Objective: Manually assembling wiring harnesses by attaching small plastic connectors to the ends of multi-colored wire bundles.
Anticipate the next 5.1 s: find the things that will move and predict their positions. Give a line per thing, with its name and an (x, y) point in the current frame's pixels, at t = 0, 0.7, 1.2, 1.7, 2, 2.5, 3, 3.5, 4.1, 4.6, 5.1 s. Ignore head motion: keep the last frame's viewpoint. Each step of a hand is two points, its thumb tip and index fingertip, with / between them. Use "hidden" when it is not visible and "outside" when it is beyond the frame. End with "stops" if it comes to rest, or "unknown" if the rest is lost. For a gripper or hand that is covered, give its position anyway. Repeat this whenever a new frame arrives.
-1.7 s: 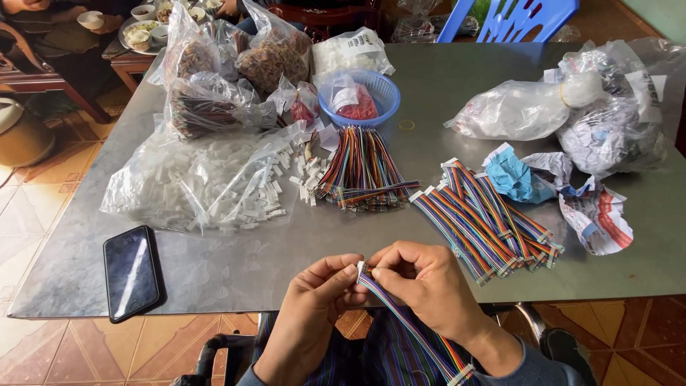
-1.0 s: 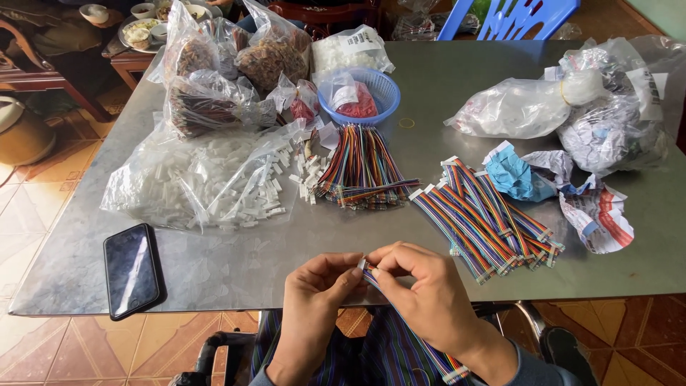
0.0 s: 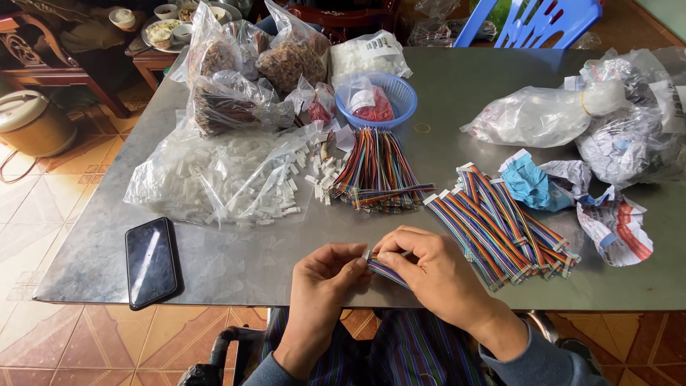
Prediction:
rainbow ribbon cable with white connectors: (392, 277) (401, 289) (416, 303) (395, 283) (384, 280) (384, 277) (405, 299) (402, 301) (397, 304) (427, 304) (431, 307)
left hand: (364, 259)/(367, 251) (366, 260)/(367, 252) (367, 263)/(368, 254) (368, 263)/(370, 254) (370, 257)/(374, 268) (371, 257)/(366, 270) (367, 245)/(360, 272) (364, 243)/(361, 270) (360, 242)/(352, 269) (360, 245)/(360, 254) (359, 201)/(358, 194)
right hand: (377, 257)/(375, 266) (375, 263)/(377, 273) (375, 264)/(379, 275) (378, 263)/(378, 275) (376, 265)/(376, 277) (376, 270)/(374, 276) (376, 268)/(381, 281) (373, 267)/(383, 285) (369, 281)/(384, 292) (403, 279)/(418, 294) (408, 277)/(421, 292)

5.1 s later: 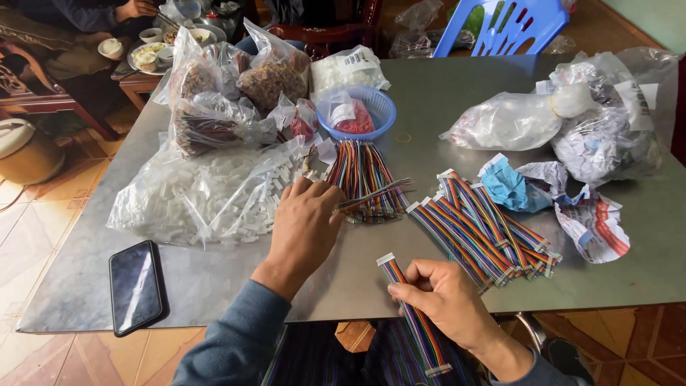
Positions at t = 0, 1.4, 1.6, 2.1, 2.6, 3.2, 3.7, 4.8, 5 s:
rainbow ribbon cable with white connectors: (414, 315) (415, 313) (416, 315) (457, 262) hidden hidden hidden hidden hidden
rainbow wire bundle with loose ends: (371, 195) (325, 226) (322, 227) (334, 233) (385, 241) (382, 244) (362, 244) (387, 249) (383, 250)
left hand: (339, 213)/(337, 207) (323, 268)/(326, 268) (324, 267)/(325, 272) (336, 274)/(333, 273) (360, 288)/(359, 289) (360, 291)/(363, 305) (354, 285)/(356, 298) (366, 299)/(366, 309) (362, 295)/(366, 305)
right hand: (390, 287)/(403, 301) (388, 286)/(393, 296) (389, 286)/(394, 296) (428, 234)/(431, 238) (357, 284)/(355, 284) (360, 262)/(369, 273) (357, 284)/(362, 295) (366, 268)/(382, 271) (363, 273)/(373, 277)

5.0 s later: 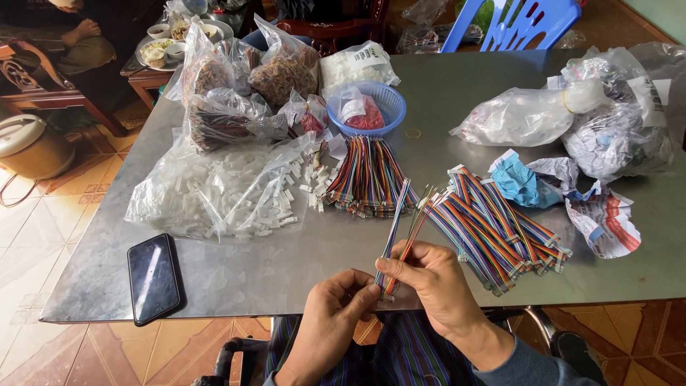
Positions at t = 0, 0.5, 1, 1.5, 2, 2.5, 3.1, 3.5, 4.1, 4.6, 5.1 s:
rainbow wire bundle with loose ends: (398, 242) (402, 238) (401, 241) (398, 242) (394, 238) (405, 250) (418, 283) (411, 326) (416, 288) stops
left hand: (377, 286)/(381, 296) (377, 283)/(381, 294) (374, 279)/(380, 290) (379, 286)/(379, 296) (375, 281)/(379, 293) (390, 299)/(387, 310) (386, 311)/(383, 312) (380, 278)/(375, 286) (410, 332)/(406, 332) (414, 340)/(409, 338) (416, 343)/(410, 339)
right hand: (378, 264)/(388, 269) (372, 274)/(381, 279) (374, 274)/(380, 278) (374, 276)/(379, 279) (374, 271)/(371, 272) (391, 250)/(394, 248) (399, 247)/(411, 253) (370, 291)/(390, 298) (400, 243)/(410, 254) (407, 241)/(416, 254) (402, 245)/(410, 257)

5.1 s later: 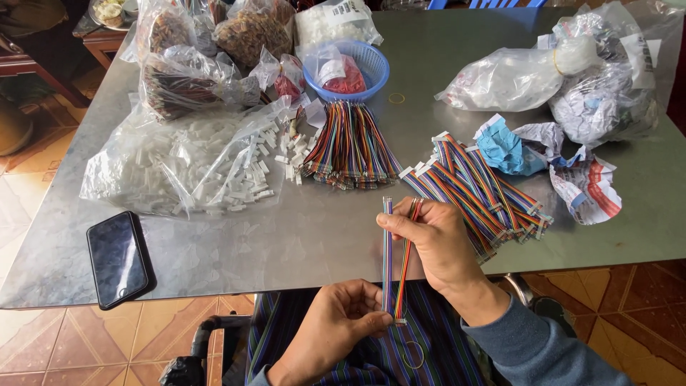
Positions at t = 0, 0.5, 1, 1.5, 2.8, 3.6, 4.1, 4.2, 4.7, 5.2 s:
rainbow wire bundle with loose ends: (396, 263) (394, 267) (392, 300) (384, 280) (397, 268) (397, 273) (395, 271) (393, 272) (386, 261) (386, 256)
left hand: (395, 316)/(389, 312) (397, 322)/(385, 316) (347, 258)/(349, 247) (337, 245)/(340, 258) (310, 208)/(310, 206) (337, 251)/(342, 240) (332, 235)/(341, 215) (333, 233)/(342, 219) stops
right hand: (381, 218)/(389, 230) (373, 225)/(387, 235) (352, 268)/(372, 270) (348, 253)/(356, 267) (358, 238)/(362, 248) (357, 240)/(360, 253) (356, 239)/(353, 250) (354, 240)/(350, 252) (354, 243)/(352, 250) (351, 235)/(363, 252)

